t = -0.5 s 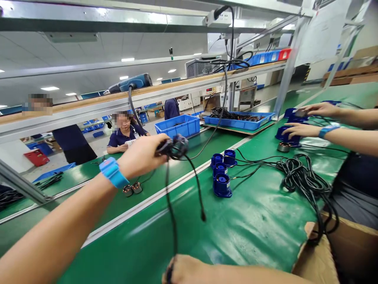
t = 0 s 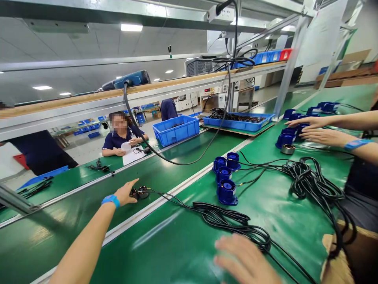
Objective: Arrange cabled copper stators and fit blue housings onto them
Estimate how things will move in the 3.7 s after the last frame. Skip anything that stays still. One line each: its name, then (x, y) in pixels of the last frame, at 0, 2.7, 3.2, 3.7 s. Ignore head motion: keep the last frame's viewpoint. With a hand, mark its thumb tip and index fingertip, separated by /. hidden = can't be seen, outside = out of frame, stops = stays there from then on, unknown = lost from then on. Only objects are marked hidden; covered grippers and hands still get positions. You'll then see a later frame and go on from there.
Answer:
pair of copper stators with black cables: (140, 192) (136, 269) stops
right hand: (226, 264)/(214, 243) (159, 170)/(157, 171) (133, 215)/(131, 208) (135, 281)/(131, 258)

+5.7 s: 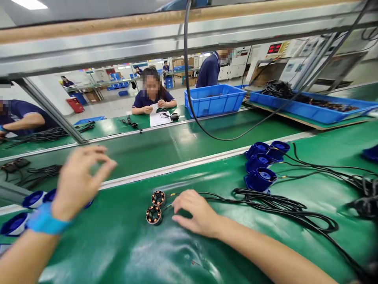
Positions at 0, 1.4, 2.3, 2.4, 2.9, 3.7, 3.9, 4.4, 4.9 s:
pair of copper stators with black cables: (156, 207) (158, 209) (157, 211) (156, 211) (156, 211) (158, 213) (158, 212) (172, 209) (182, 210)
left hand: (125, 175)/(123, 171) (156, 201)/(167, 201) (159, 199)/(165, 201) (159, 199)/(163, 202) (157, 200)/(166, 199) (145, 204)/(148, 200) (155, 217)/(158, 213) (172, 221)/(169, 219) (180, 217)/(183, 215)
right hand: (173, 222)/(174, 217) (183, 196)/(179, 195) (183, 197)/(179, 196) (183, 197)/(178, 196) (182, 198)/(178, 198) (195, 199)/(189, 197) (198, 197)/(190, 196) (213, 186)/(208, 184) (218, 187)/(216, 179)

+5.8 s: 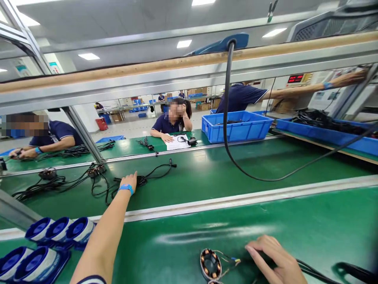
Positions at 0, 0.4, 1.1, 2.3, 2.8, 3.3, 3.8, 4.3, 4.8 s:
pair of copper stators with black cables: (211, 268) (213, 276) (213, 275) (219, 283) stops
pair of copper stators with black cables: (96, 170) (102, 169) (111, 169) (151, 211) (161, 183) (206, 212) (225, 235) (221, 222) (221, 222)
left hand: (141, 183)/(138, 177) (143, 191)/(140, 183) (140, 174)/(142, 165) (181, 177)/(183, 167) (146, 179)/(150, 179) unknown
right hand: (251, 249)/(250, 251) (250, 249)/(249, 253) (248, 246)/(248, 255) (270, 215)/(241, 195) (290, 244)/(265, 217) outside (307, 254)/(290, 239) (226, 239)/(227, 248) (229, 230)/(225, 238)

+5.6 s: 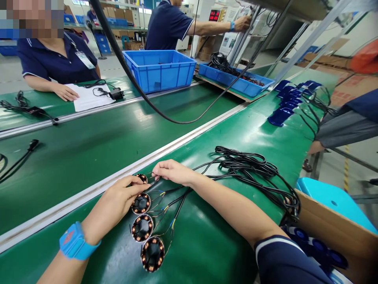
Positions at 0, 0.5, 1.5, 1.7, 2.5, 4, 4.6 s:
pair of copper stators with black cables: (141, 194) (140, 197) (140, 211) (140, 213) (139, 218) stops
pair of copper stators with black cables: (15, 164) (15, 164) (15, 164) (15, 164) hidden outside hidden
left hand: (140, 191)/(151, 187) (139, 195)/(148, 186) (144, 217)/(139, 207) (143, 220)/(140, 208) unknown
right hand: (152, 171)/(154, 176) (155, 166)/(153, 171) (160, 164)/(158, 166) (160, 164)/(158, 166) (158, 171)/(157, 171) outside unknown

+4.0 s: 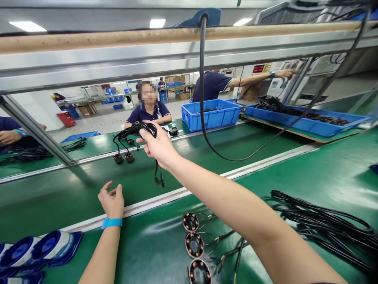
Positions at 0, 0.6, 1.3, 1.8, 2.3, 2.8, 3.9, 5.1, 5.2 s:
pair of copper stators with black cables: (124, 158) (138, 181) (166, 181) (190, 178) (196, 193) (197, 194) (203, 192) (204, 194) (204, 196)
left hand: (120, 184)/(111, 181) (140, 179)/(136, 166) (154, 190)/(161, 173) (174, 186)/(175, 174) (194, 206)/(191, 194) (190, 207)/(189, 203) (199, 211)/(195, 209) (197, 192)/(204, 198) (198, 193)/(203, 197)
right hand: (140, 129)/(141, 121) (254, 164)/(227, 136) (355, 189)/(313, 164) outside unknown

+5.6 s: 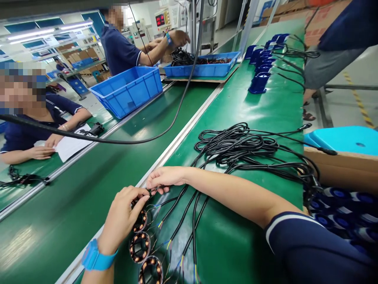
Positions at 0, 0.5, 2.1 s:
pair of copper stators with black cables: (139, 210) (139, 210) (108, 256)
left hand: (149, 196)/(148, 197) (146, 197)/(145, 198) (23, 130)/(18, 100)
right hand: (147, 189)/(148, 191) (160, 193)/(147, 187) (126, 111)/(136, 127)

